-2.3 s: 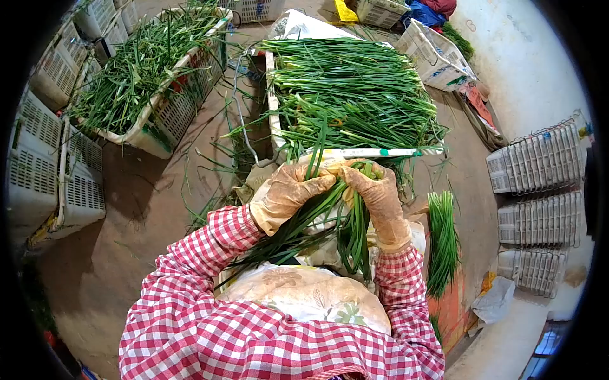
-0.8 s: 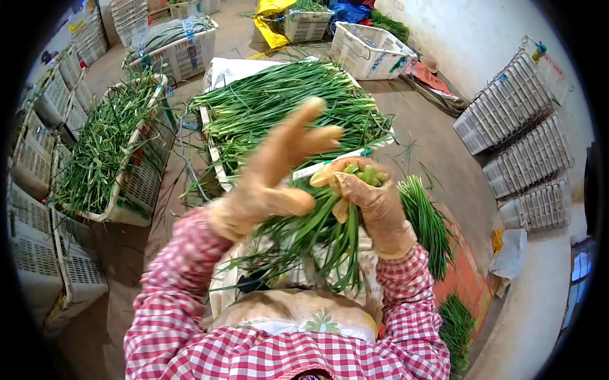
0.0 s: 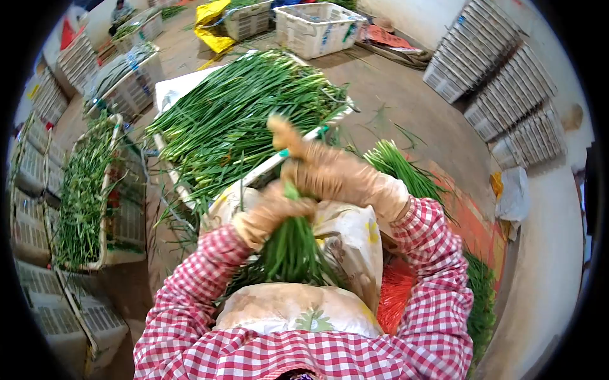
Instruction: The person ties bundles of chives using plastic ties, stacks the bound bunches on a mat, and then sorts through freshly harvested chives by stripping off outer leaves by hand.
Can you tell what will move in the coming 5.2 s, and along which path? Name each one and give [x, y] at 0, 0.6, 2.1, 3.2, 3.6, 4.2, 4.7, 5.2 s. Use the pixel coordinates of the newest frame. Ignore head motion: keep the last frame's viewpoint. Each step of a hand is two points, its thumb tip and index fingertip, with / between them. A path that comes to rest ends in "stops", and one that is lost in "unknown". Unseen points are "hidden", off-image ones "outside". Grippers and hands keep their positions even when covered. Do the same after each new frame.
large bundle of green chives: [406, 175] [406, 175] [417, 173] [418, 189] [405, 188] [405, 188] [412, 186] [406, 190]
handful of green chives: [290, 237] [325, 34] hidden hidden hidden hidden hidden hidden
red plastic tie: hidden [385, 200] [385, 200] [384, 208] [389, 207] [386, 198] [402, 164] [401, 161]
left hand: [312, 203]/[317, 180] [398, 70]/[393, 29] [414, 157]/[419, 150] [402, 173]/[395, 170] [382, 199]/[395, 187] [385, 206]/[390, 203] [404, 168]/[407, 174] [400, 164]/[403, 171]
right hand: [287, 178]/[281, 122] [298, 133]/[342, 62] [392, 186]/[410, 166] [393, 153]/[395, 156] [397, 151]/[394, 152] [399, 154]/[396, 157] [396, 159]/[393, 160] [399, 162]/[394, 163]

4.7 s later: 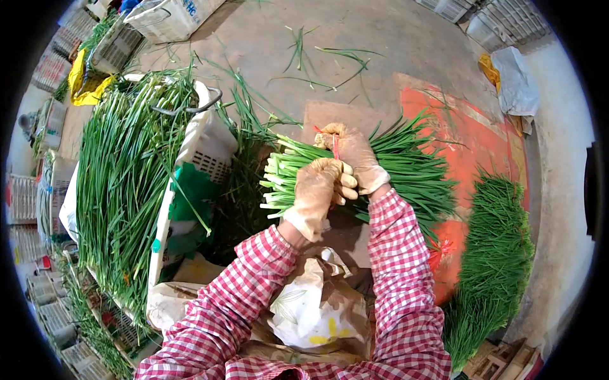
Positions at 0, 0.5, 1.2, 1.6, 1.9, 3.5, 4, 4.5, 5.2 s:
large bundle of green chives: [371, 171] [362, 184] [360, 184] [360, 181] [369, 173] [371, 166] [431, 140] [423, 112] [403, 165]
red plastic tie: [335, 147] [330, 142] [331, 148] [346, 149] [330, 171] [316, 192] [330, 171] [330, 173] [355, 185]
left hand: [338, 160]/[348, 170] [329, 153]/[341, 163] [331, 154]/[341, 164] [338, 188]/[321, 130] [312, 196]/[313, 148] [297, 148]/[309, 150] [314, 101]/[349, 110] [322, 141]/[337, 139] [332, 160]/[327, 158]
right hand: [323, 136]/[321, 136] [329, 142]/[323, 144] [335, 146]/[324, 148] [345, 151]/[343, 157] [333, 210]/[329, 209] [299, 223]/[305, 208] [323, 205]/[332, 194] [341, 208]/[342, 187] [312, 225]/[314, 207]

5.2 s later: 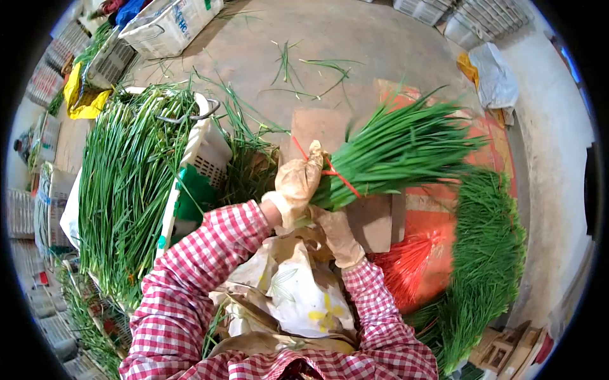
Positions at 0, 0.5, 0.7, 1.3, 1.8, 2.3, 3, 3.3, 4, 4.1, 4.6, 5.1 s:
large bundle of green chives: [381, 157] [352, 163] [354, 161] [354, 160] [352, 161] [352, 161] [349, 159] [351, 158] [335, 164] [342, 160] [358, 159] [356, 165]
red plastic tie: [340, 177] [321, 174] [320, 172] [320, 169] [321, 170] [320, 174] [325, 174] [322, 173] [316, 172] [319, 172] [330, 177] [332, 184]
left hand: [318, 155]/[314, 156] [306, 157]/[303, 162] [300, 155]/[300, 162] [293, 154]/[293, 140] [305, 158]/[299, 149] [305, 163]/[300, 158] [307, 163]/[302, 154] [307, 164]/[302, 155] [307, 172]/[298, 152] [308, 169]/[299, 151] [338, 168]/[328, 151] [338, 169]/[324, 154]
right hand: [305, 212]/[306, 196] [300, 226]/[307, 218] [345, 212]/[353, 205] [371, 200]/[366, 209] [377, 193]/[371, 202] [334, 188]/[341, 194] [357, 177]/[353, 185] [366, 178]/[357, 186] [298, 100]/[309, 115] [344, 109]/[343, 129] [361, 179]/[353, 192] [361, 180]/[357, 187]

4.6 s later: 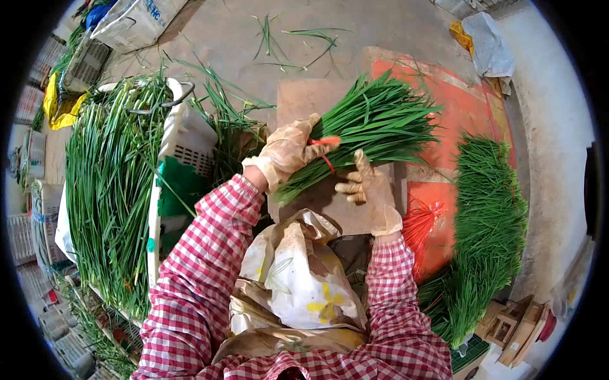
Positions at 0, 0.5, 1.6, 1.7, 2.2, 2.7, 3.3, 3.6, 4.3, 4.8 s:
large bundle of green chives: [352, 131] [350, 138] [347, 128] [347, 128] [345, 128] [347, 132] [337, 135] [340, 132] [347, 140] [337, 139]
red plastic tie: [322, 154] [324, 161] [326, 169] [326, 169] [327, 171] [324, 165] [317, 150] [321, 156] [325, 164] [313, 150]
left hand: [329, 143]/[317, 124] [330, 144]/[313, 128] [323, 152]/[308, 134] [322, 153]/[308, 135] [323, 152]/[311, 138] [322, 146]/[313, 132] [320, 133]/[313, 130] [328, 142]/[315, 134] [335, 153]/[316, 138] [262, 109]/[292, 125]
right hand: [357, 154]/[349, 167] [356, 154]/[353, 162] [360, 162]/[361, 152] [352, 164]/[354, 154] [340, 166]/[346, 163] [363, 150]/[364, 155] [323, 193]/[326, 199] [335, 162]/[321, 179] [337, 169]/[325, 174] [362, 182]/[347, 195]

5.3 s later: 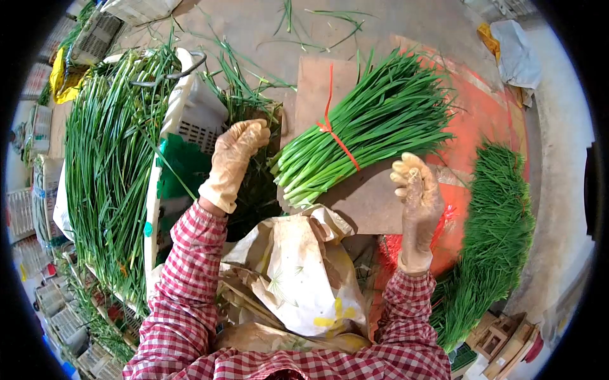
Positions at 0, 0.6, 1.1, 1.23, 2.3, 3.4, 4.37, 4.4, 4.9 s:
large bundle of green chives: [362, 128] [386, 115] [380, 129] [379, 127] [370, 128] [360, 318] [427, 338] [431, 337] [460, 325]
red plastic tie: [335, 138] [313, 125] [349, 133] [342, 129] [340, 144] [375, 342] [376, 330] [381, 330] [442, 315]
left hand: [257, 126]/[266, 123] [329, 193]/[300, 122] [319, 184]/[301, 116] [330, 158]/[328, 112] [232, 141]/[239, 133] [326, 342]/[384, 297] [408, 340]/[427, 307] [416, 336]/[432, 301] [412, 258]/[401, 246]
right hand: [414, 168]/[407, 155] [331, 106]/[324, 110] [366, 150]/[349, 158] [346, 148]/[334, 152] [364, 198]/[355, 184] outside/[373, 339] [379, 360]/[377, 341] [384, 362]/[381, 345] [432, 329]/[451, 319]

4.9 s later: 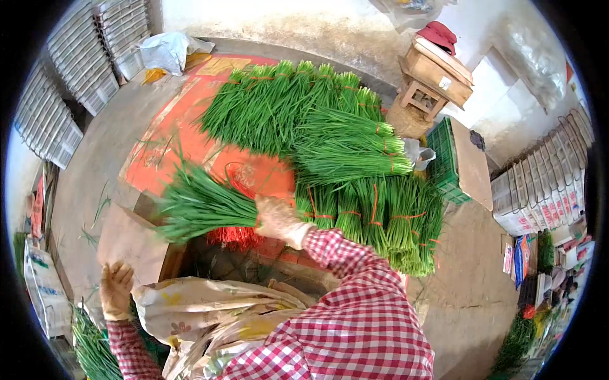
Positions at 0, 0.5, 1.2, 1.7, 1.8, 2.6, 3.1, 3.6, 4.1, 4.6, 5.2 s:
large bundle of green chives: [228, 207] [346, 123] [290, 145] [290, 145] [290, 145] [290, 145] [290, 145] [290, 145] hidden hidden hidden
red plastic tie: [258, 213] [379, 121] hidden hidden hidden hidden hidden hidden hidden hidden hidden
red plastic tie: hidden hidden hidden hidden hidden [257, 239] [178, 256] [118, 248] [118, 253] [127, 257] hidden
left hand: [104, 266]/[119, 263] [103, 265]/[114, 266] [175, 256]/[188, 255] [185, 248]/[195, 247] [186, 247]/[196, 246] [193, 253]/[202, 253] [182, 263]/[190, 265] [141, 253]/[147, 256] [148, 264]/[148, 261] [137, 371]/[131, 362] outside
right hand: [260, 228]/[263, 202] [384, 145]/[384, 136] [269, 257]/[277, 254] [249, 211]/[257, 202] [248, 213]/[257, 205] [255, 230]/[258, 231] [182, 247]/[188, 243] [112, 230]/[102, 231] [125, 259]/[132, 256] [117, 263]/[116, 249] outside

